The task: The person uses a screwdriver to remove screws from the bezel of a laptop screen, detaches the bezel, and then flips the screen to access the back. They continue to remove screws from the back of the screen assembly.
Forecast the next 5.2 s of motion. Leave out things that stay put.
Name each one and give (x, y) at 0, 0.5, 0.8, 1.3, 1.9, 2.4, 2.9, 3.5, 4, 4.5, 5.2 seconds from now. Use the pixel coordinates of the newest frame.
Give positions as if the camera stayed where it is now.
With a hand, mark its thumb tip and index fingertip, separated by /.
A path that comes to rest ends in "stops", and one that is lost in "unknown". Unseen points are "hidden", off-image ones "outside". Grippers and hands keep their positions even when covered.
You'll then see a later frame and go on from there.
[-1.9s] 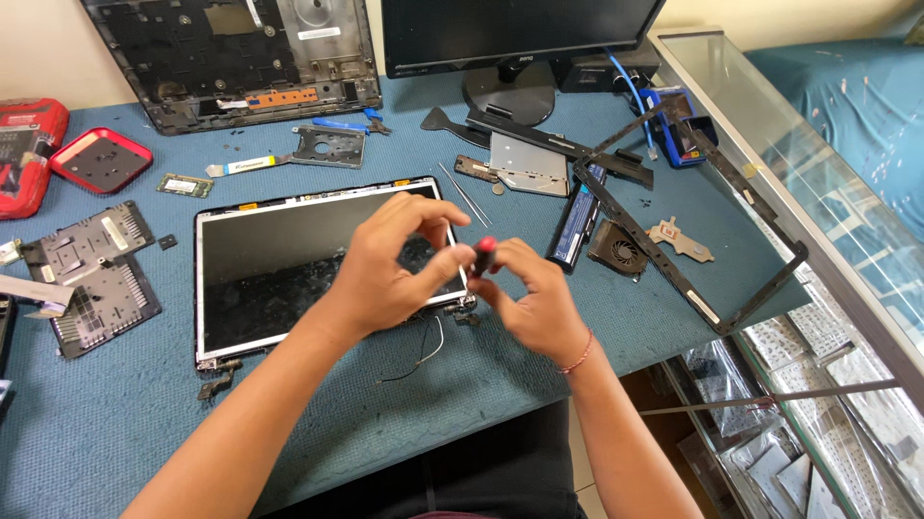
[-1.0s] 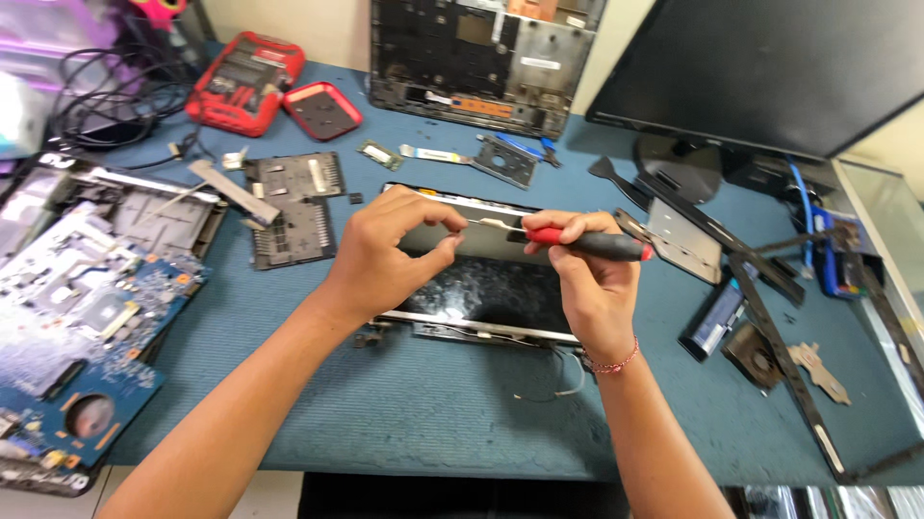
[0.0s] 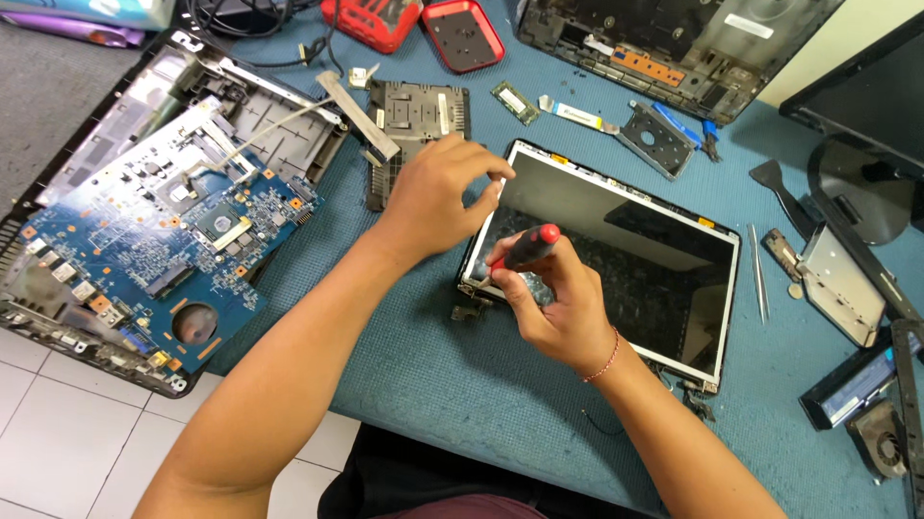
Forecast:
left hand: (497, 186)/(504, 178) (497, 181)/(509, 176) (527, 200)/(539, 174) (517, 279)/(552, 258) (551, 326)/(519, 246) (524, 251)/(544, 236) (554, 297)/(532, 234) (515, 254)/(549, 245) (538, 325)/(548, 253) (532, 259)/(547, 237) (536, 276)/(566, 220)
right hand: (496, 272)/(505, 245) (489, 278)/(507, 252) (488, 280)/(513, 268) (505, 282)/(508, 292) (480, 287)/(500, 281) (494, 282)/(489, 282) (476, 292)/(497, 258) (501, 276)/(489, 248) (481, 296)/(487, 262) (507, 275)/(495, 259) (495, 281)/(493, 271)

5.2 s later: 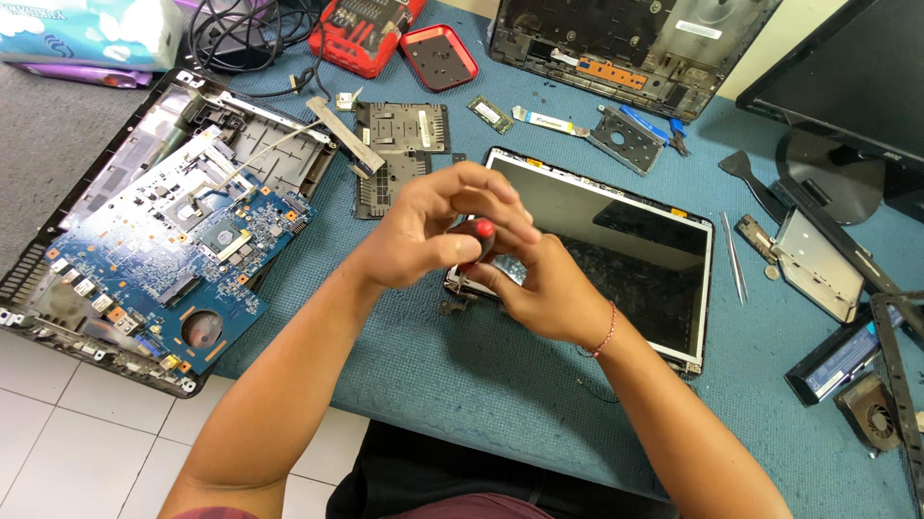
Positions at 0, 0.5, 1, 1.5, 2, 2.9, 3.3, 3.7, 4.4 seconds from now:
red and black screwdriver: (475, 241) (477, 240) (482, 241) (516, 214) (636, 166) (603, 208) (603, 212) (690, 193) (778, 192)
left hand: (487, 254)/(514, 205) (513, 284)/(516, 213) (495, 244)/(508, 206) (457, 174)/(491, 147) (497, 205)/(498, 180) (496, 204)/(495, 189) (500, 207)/(496, 188) (513, 218)/(523, 175) (561, 201)/(549, 167)
right hand: (465, 270)/(463, 261) (451, 291)/(463, 262) (460, 282)/(466, 272) (497, 243)/(494, 192) (607, 181)/(628, 121) (560, 227)/(569, 176) (559, 229)/(566, 178) (651, 201)/(674, 181) (794, 211)/(789, 196)

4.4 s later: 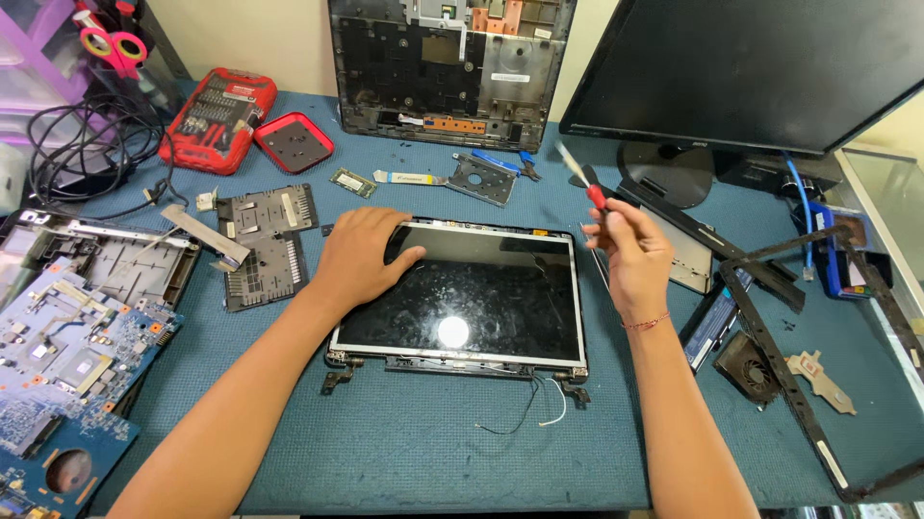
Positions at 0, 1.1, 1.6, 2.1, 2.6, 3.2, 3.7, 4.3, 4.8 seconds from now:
red and black screwdriver: (598, 199) (553, 228) (539, 229) (544, 221) (602, 217) (617, 226) (624, 227) (620, 228) (636, 219)
laptop LCD panel with hinges: (462, 293) (462, 293) (462, 293) (462, 293) (462, 293) (462, 293) (462, 293) (465, 277) (471, 236)
left hand: (422, 248)/(408, 219) (419, 216)/(404, 208) (429, 242)/(410, 222) (429, 230)/(400, 223) (425, 222)/(397, 216) (383, 243)/(385, 228) (330, 262)/(359, 236) (330, 286)/(354, 232) (347, 209)/(351, 198)
right hand: (613, 213)/(607, 200) (550, 240)/(547, 239) (541, 244)/(543, 243) (542, 235)/(547, 235) (569, 240)/(588, 236) (582, 251)/(602, 241) (576, 244)/(604, 237) (584, 241)/(605, 242) (605, 247)/(621, 233)

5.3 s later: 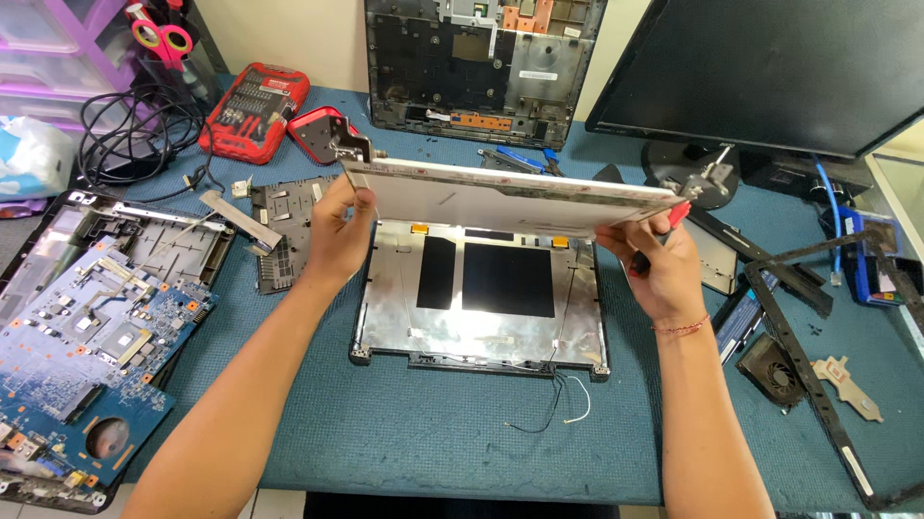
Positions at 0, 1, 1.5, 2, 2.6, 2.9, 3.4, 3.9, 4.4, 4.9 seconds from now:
red and black screwdriver: (677, 213) (774, 222) (770, 251) (734, 249) (466, 214) (286, 169) (133, 107) (183, 117) (180, 163) (87, 176)
laptop LCD panel with hinges: (505, 198) (596, 250) (615, 287) (612, 291) (615, 282) stops
flat grey display ribbon cable: (238, 218) (238, 218) (238, 218) (238, 218) (238, 218) (238, 218) (271, 243) (289, 181) (286, 195) (204, 206)
left hand: (362, 192)/(383, 196) (464, 276)/(444, 196) (504, 304)/(492, 238) (497, 298)/(489, 241) (408, 225)/(415, 204) (263, 140)/(281, 157) (134, 105)/(157, 110) (184, 123)/(214, 126) (236, 192)/(233, 157) (132, 192)/(140, 182)
right hand: (629, 231)/(649, 231) (723, 250)/(757, 240) (719, 275)/(760, 281) (694, 278)/(729, 287) (453, 257)/(472, 242) (306, 228)/(313, 211) (260, 216)/(269, 220) (304, 169)/(296, 163) (303, 190)/(294, 184) (197, 220)/(198, 214)

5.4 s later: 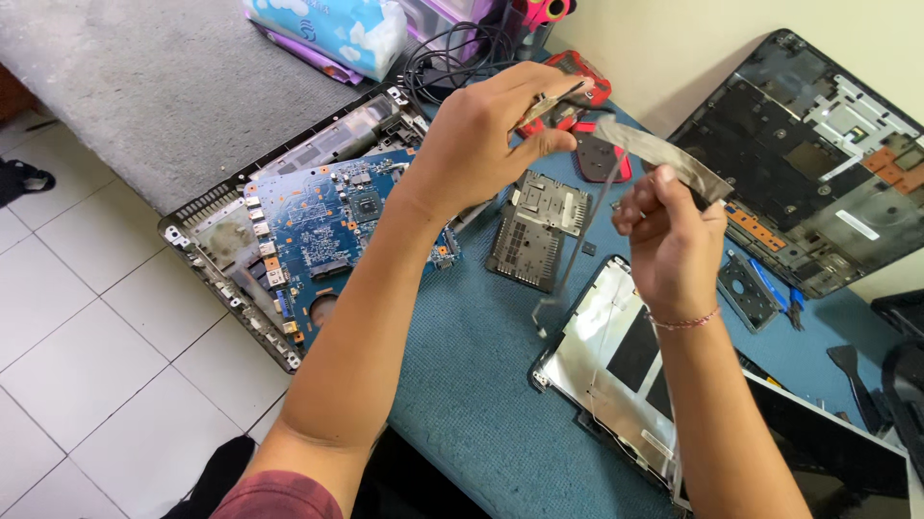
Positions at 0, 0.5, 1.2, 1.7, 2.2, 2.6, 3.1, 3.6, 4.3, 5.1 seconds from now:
red and black screwdriver: (531, 111) (683, 260) (686, 366) (696, 367) (711, 377) (685, 373) (632, 357) (588, 344) (685, 309) (687, 304)
flat grey display ribbon cable: (653, 150) (761, 331) (785, 390) (790, 393) (773, 413) (724, 387) (764, 424) (677, 422) (646, 421) (631, 457)
left hand: (577, 141)/(576, 83) (708, 293)/(748, 237) (697, 421)/(756, 354) (712, 371)/(738, 357) (745, 411)/(752, 384) (710, 360)/(699, 363) (743, 396)/(705, 401) (650, 379)/(650, 392) (693, 323)/(687, 309) (682, 312)/(668, 305)
right hand: (657, 172)/(662, 195) (772, 357)/(757, 365) (825, 420)/(770, 406) (809, 430)/(788, 402) (784, 429)/(766, 422) (781, 435)/(779, 397) (763, 459)/(766, 363) (750, 425)/(750, 375) (750, 392)/(747, 362) (721, 347)/(724, 329)

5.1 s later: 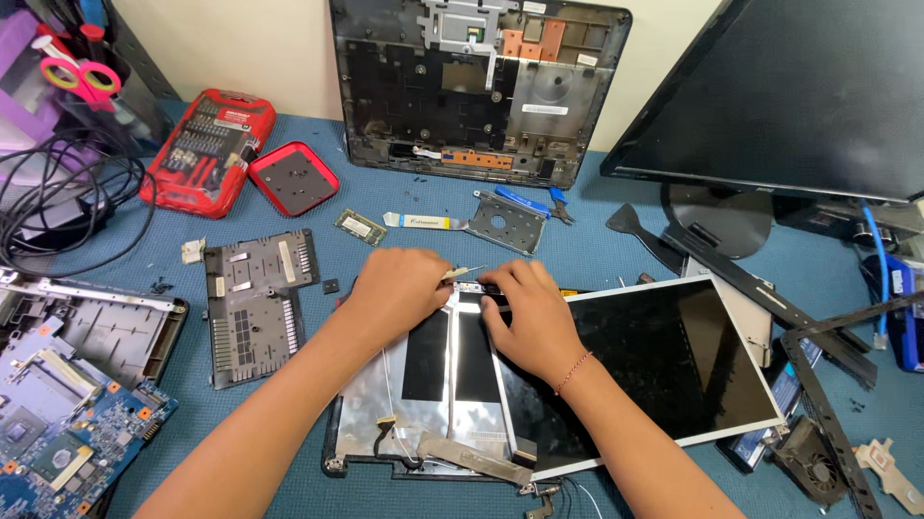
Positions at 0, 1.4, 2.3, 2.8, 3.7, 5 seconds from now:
red and black screwdriver: (445, 277) (460, 278) (407, 305) (458, 277) (448, 276) (464, 334)
laptop LCD panel with hinges: (630, 375) (630, 375) (630, 375) (630, 375) (630, 375) (610, 356)
flat grey display ribbon cable: (471, 458) (469, 457) (454, 451) (454, 450) (472, 467) (479, 469)
left hand: (443, 289)/(430, 288) (443, 286)/(441, 290) (441, 287)/(440, 298) (450, 293)/(441, 296) (447, 296)/(435, 299) (474, 364)/(461, 346)
right hand: (487, 302)/(482, 282) (487, 300)/(481, 283) (487, 301)/(481, 284) (487, 301)/(480, 284) (484, 304)/(478, 286) (725, 311)/(744, 294)

